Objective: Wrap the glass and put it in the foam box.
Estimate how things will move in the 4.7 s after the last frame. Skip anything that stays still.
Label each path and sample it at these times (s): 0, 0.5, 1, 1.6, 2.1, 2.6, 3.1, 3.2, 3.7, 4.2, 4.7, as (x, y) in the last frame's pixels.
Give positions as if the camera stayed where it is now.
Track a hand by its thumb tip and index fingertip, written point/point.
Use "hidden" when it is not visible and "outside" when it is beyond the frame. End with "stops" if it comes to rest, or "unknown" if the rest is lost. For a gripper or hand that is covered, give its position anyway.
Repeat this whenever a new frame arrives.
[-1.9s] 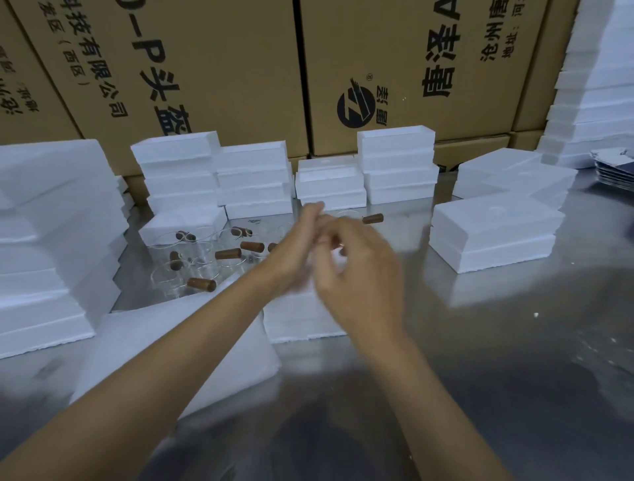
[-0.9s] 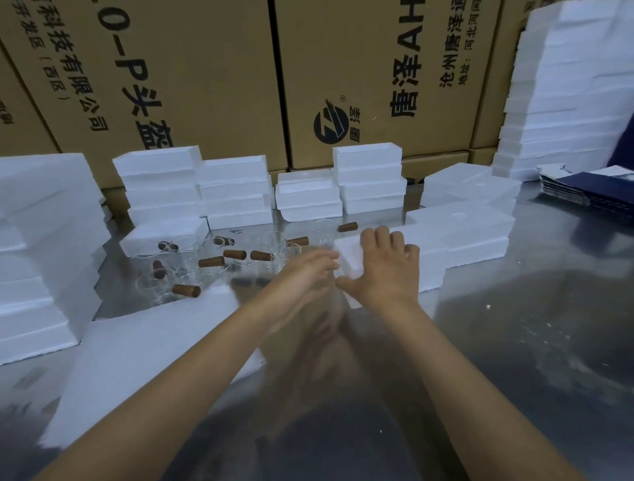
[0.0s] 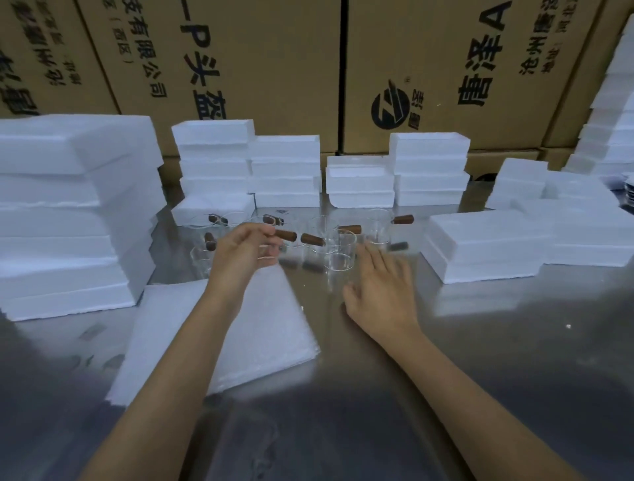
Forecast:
white foam tray: (285, 149) (285, 149) (298, 146) (339, 234) (359, 298) (349, 296) (361, 295) stops
glass cup with wooden handle: (205, 264) (205, 264) (205, 264) (205, 264) (205, 264) (203, 257) (336, 249) (337, 250) (353, 259) (314, 261) (294, 287)
bubble wrap sheet: (218, 332) (218, 332) (218, 332) (218, 332) (218, 332) (218, 332) (218, 332) (218, 332) (220, 329) (236, 316) (242, 302)
left hand: (261, 233)/(274, 232) (284, 170)/(276, 147) (291, 150)/(291, 143) (338, 244)/(347, 233) (306, 262)/(320, 245) (208, 262)/(207, 263) (328, 275)/(332, 267) (334, 275)/(336, 264) (286, 301)/(262, 304) (274, 269)/(279, 278) (295, 246)/(300, 260)
right hand: (352, 283)/(358, 244) (364, 243)/(359, 245) (364, 243)/(359, 241) (412, 234)/(384, 240) (394, 288)/(393, 277) (369, 288)/(365, 278) (353, 278)/(347, 273) (357, 278)/(351, 278) (377, 278)/(370, 282) (344, 279)/(322, 296) (311, 310)/(312, 320)

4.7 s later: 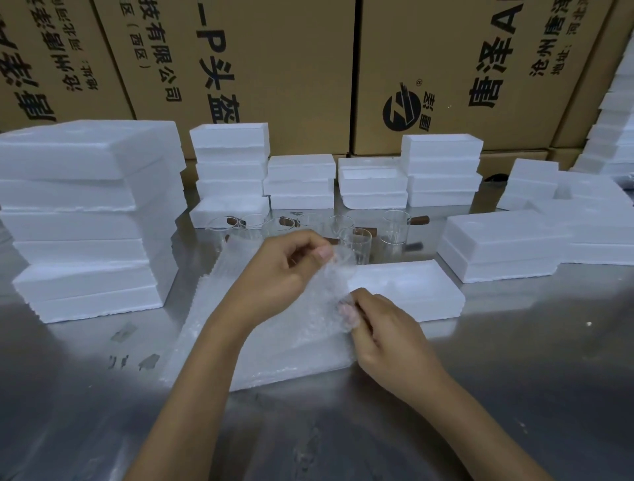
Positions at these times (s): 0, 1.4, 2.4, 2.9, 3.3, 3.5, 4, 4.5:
glass cup with wooden handle: (327, 288) (365, 264) (348, 262) (387, 324) (380, 330) (372, 326) stops
bubble wrap sheet: (277, 303) (385, 288) (383, 250) (391, 306) (381, 309) (372, 313) (374, 323) (377, 325)
left hand: (329, 248)/(335, 261) (379, 254)/(375, 243) (359, 251)/(362, 235) (410, 356)/(413, 299) (368, 314)/(380, 311) (370, 313)/(373, 294) (366, 309)/(354, 324) (365, 304)/(364, 321)
right hand: (344, 309)/(345, 319) (352, 246)/(348, 237) (400, 255)/(394, 259) (400, 308)/(404, 311) (399, 292)/(388, 277) (392, 302)/(382, 317) (397, 301)/(385, 320) (406, 295)/(391, 320)

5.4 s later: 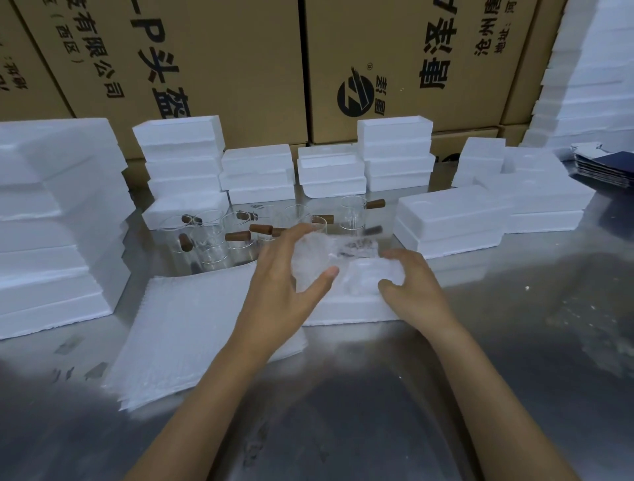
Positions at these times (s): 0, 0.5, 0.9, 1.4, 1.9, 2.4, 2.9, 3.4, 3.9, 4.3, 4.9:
white foam tray: (355, 295) (354, 292) (343, 296) (343, 296) (343, 296) (343, 296) (343, 296) (343, 296) (344, 311) (384, 302) (480, 281)
glass cup with wooden handle: (317, 260) (323, 273) (315, 271) (315, 271) (315, 271) (315, 271) hidden hidden hidden hidden hidden
bubble wrap sheet: (329, 258) (335, 271) (328, 269) (328, 269) (328, 269) (328, 269) hidden hidden hidden hidden hidden
white foam lid: (331, 172) (331, 172) (331, 172) (331, 172) (335, 171) (323, 162) (331, 262) (340, 272) (343, 275) (386, 274) (485, 252)
left hand: (338, 268)/(319, 226) (341, 276)/(338, 245) (325, 236)/(319, 208) (318, 186)/(313, 161) (324, 185)/(330, 158) (306, 128)/(305, 131) (318, 223)/(330, 234) (328, 235)/(336, 247) (329, 241)/(315, 255) (352, 242)/(354, 248) (421, 218)/(419, 225)
right hand: (383, 281)/(381, 253) (386, 280)/(379, 252) (394, 247)/(385, 253) (395, 231)/(386, 245) (395, 236)/(394, 254) (397, 233)/(394, 253) (406, 238)/(391, 242) (361, 228)/(355, 228) (362, 244)/(356, 241) (309, 325)/(354, 279) (432, 286)/(464, 257)

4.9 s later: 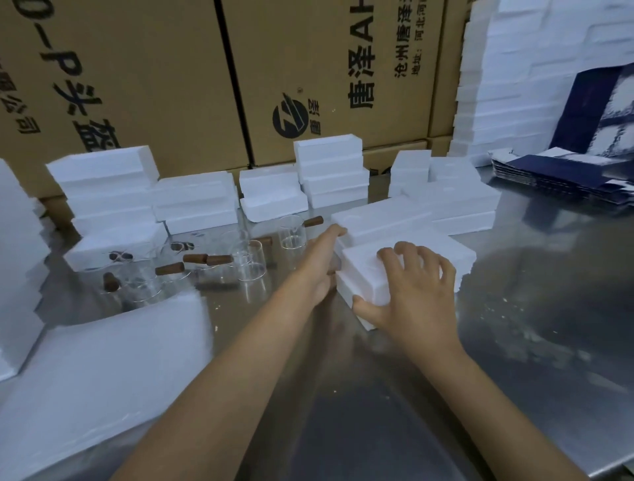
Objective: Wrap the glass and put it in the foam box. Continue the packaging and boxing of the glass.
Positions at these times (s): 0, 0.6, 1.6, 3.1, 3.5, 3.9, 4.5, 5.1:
closed white foam box: (384, 222) (371, 198) (366, 197) stops
white foam tray: (404, 288) (393, 237) stops
white foam lid: (406, 260) (394, 215) (387, 211) stops
white foam tray: (274, 205) (274, 205) (274, 205) (279, 304) (244, 312) stops
glass cup with wooden handle: (291, 232) (291, 232) (291, 232) (291, 232) (291, 232) (292, 232) (197, 229) (191, 284)
bubble wrap sheet: (109, 382) (109, 382) (109, 382) (109, 382) (109, 382) (119, 371) (136, 358) (145, 357)
left hand: (347, 233)/(347, 239) (333, 233)/(339, 237) (219, 205)/(226, 193) (260, 338)/(258, 319) (184, 319)/(181, 321) (199, 328)/(173, 336) (158, 303)/(161, 313) (138, 290)/(150, 302)
right hand: (360, 298)/(387, 267) (354, 244)/(376, 212) (274, 267)/(282, 258) (318, 240)/(316, 243) (315, 228)/(310, 194) (311, 228)/(313, 223) (228, 241)/(220, 248) (223, 287)/(215, 289)

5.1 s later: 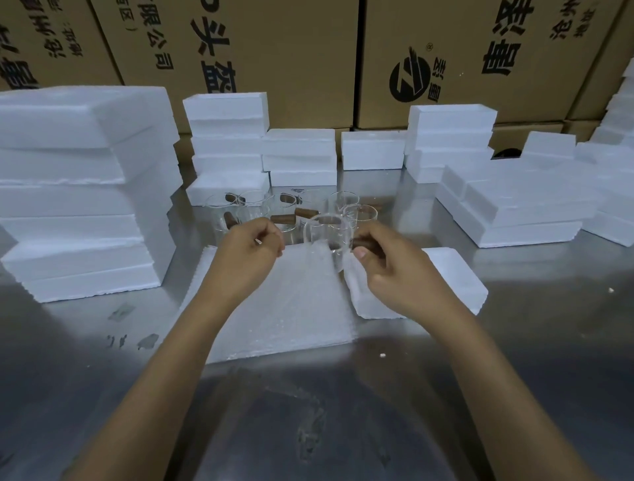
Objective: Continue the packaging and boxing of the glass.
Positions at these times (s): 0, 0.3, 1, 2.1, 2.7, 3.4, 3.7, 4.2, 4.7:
glass cup with wooden handle: (328, 238) (360, 218) (308, 263) (334, 206) (288, 213) (320, 231) (328, 242) (301, 275) (296, 276)
bubble wrap sheet: (272, 298) (265, 297) (275, 290) (349, 226) (313, 234) (351, 216) (358, 226) (307, 263) (303, 274)
left hand: (272, 233)/(283, 247) (338, 274)/(308, 280) (302, 233)/(313, 246) (301, 226)/(313, 194) (322, 231)/(307, 208) (327, 240)/(328, 223) (344, 252)/(338, 211) (308, 261)/(312, 261) (289, 263)/(287, 292)
right hand: (359, 247)/(352, 247) (385, 230)/(379, 230) (335, 268)/(334, 269) (346, 241)/(331, 234) (341, 239)/(332, 232) (367, 218)/(363, 225) (361, 227)/(381, 264) (302, 282)/(310, 271) (304, 288)/(302, 256)

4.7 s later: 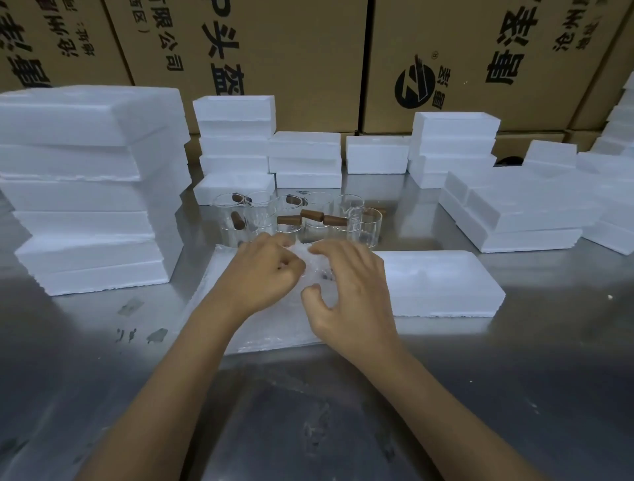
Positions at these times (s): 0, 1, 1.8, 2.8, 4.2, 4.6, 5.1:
white foam tray: (435, 284) (418, 289) (409, 281) (397, 289) (397, 289) (408, 291) (430, 291)
glass cup with wooden handle: (302, 276) (301, 248) (368, 261) (356, 271) hidden hidden hidden
bubble wrap sheet: (309, 274) (313, 247) (379, 262) (369, 274) hidden hidden hidden
white foam lid: (306, 145) (306, 145) (306, 145) (317, 149) (417, 254) (421, 255) (442, 256)
left hand: (296, 262)/(293, 291) (324, 267)/(303, 256) (397, 276)/(380, 279) (310, 167)/(308, 138) (428, 293)/(434, 248) (450, 265)/(436, 225) (399, 249)/(391, 230)
right hand: (311, 287)/(309, 255) (435, 262)/(449, 255) (443, 265)/(426, 243) (466, 233)/(458, 250) (471, 239)/(457, 249) (479, 234)/(453, 248) (492, 245)/(496, 233)

